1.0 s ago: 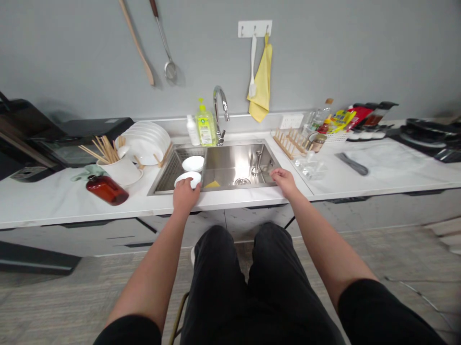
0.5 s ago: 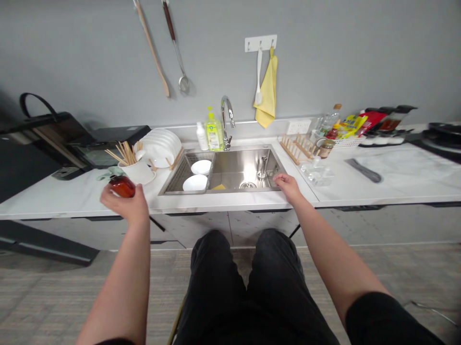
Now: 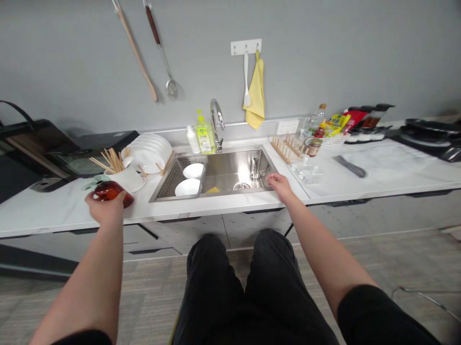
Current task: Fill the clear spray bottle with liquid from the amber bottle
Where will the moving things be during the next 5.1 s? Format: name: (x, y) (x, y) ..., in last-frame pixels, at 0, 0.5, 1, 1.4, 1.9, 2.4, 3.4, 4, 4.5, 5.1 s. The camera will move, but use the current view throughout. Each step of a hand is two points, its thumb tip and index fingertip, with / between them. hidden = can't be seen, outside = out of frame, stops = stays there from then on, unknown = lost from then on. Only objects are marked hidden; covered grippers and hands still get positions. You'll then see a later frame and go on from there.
amber bottle: (112, 194) (231, 192) (295, 175) (298, 175) (298, 175) (298, 175) (303, 175) (252, 189) stops
left hand: (128, 189)/(97, 190) (235, 198)/(225, 182) (205, 193)/(201, 185) (201, 192)/(197, 188) (199, 191)/(195, 188) (200, 192)/(196, 190) stops

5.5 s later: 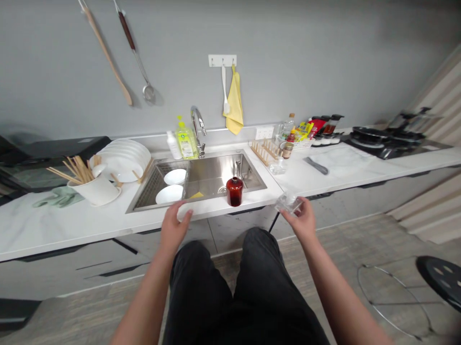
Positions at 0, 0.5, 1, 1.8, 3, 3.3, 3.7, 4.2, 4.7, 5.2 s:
clear square bottle: (288, 204) (245, 286) (243, 298) (244, 306) (248, 329) (244, 332) (246, 327) (243, 322) (242, 318) (245, 315)
white spray pump head: hidden (240, 259) (237, 270) (238, 283) (233, 297) (231, 301) (232, 296) (229, 300) (223, 290) (227, 284)
left hand: (191, 210)/(188, 203) (240, 269)/(247, 252) (245, 287)/(228, 255) (251, 294)/(235, 255) (236, 310)/(224, 269) (237, 315)/(223, 268) (236, 312)/(225, 270) (239, 311)/(222, 271) (229, 297)/(218, 262) (233, 291)/(220, 251)
right hand: (279, 210)/(292, 199) (239, 293)/(240, 249) (236, 308)/(236, 256) (239, 312)/(237, 265) (239, 337)/(236, 274) (238, 337)/(235, 274) (237, 337)/(235, 275) (236, 337)/(235, 275) (235, 332)/(235, 273) (236, 326)/(238, 270)

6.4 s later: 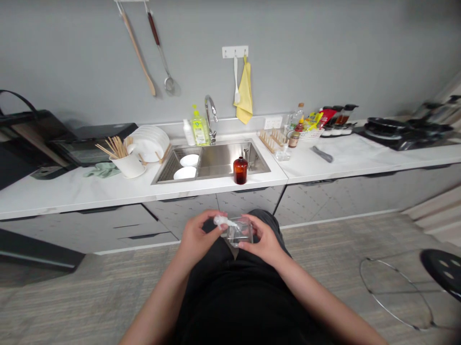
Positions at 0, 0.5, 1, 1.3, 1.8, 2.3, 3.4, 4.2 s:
amber bottle: (241, 171) (241, 171) (241, 171) (241, 171) (241, 171) (241, 171) (241, 171) (235, 153)
clear square bottle: (240, 232) (233, 214) (230, 203) (231, 203) (228, 201) (229, 202) (217, 214) (201, 155)
white spray pump head: (222, 221) (200, 203) (148, 191) (132, 190) (136, 187) (140, 184) stops
left hand: (225, 223)/(224, 216) (202, 200)/(199, 197) (151, 189)/(143, 191) (137, 187)/(130, 191) (144, 183)/(142, 183) (149, 179)/(143, 180) (221, 222)/(212, 206) (204, 160)/(196, 151)
right hand: (237, 244)/(240, 217) (232, 225)/(234, 205) (229, 212)/(232, 195) (230, 211)/(233, 196) (227, 209)/(230, 194) (228, 210)/(230, 194) (240, 198)/(248, 180) (229, 160)/(234, 145)

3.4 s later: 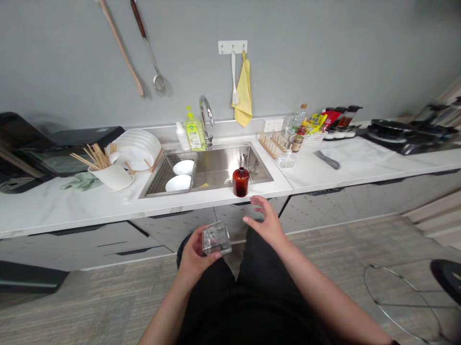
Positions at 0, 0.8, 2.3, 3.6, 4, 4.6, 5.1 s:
amber bottle: (241, 182) (235, 163) (225, 158) (225, 160) stops
clear square bottle: (215, 240) (196, 167) (209, 150) stops
left hand: (221, 253)/(209, 229) (199, 174)/(190, 162) (211, 154)/(207, 148) stops
right hand: (243, 219)/(251, 196) (228, 171)/(233, 153) (221, 164)/(221, 153) (222, 167)/(221, 156) stops

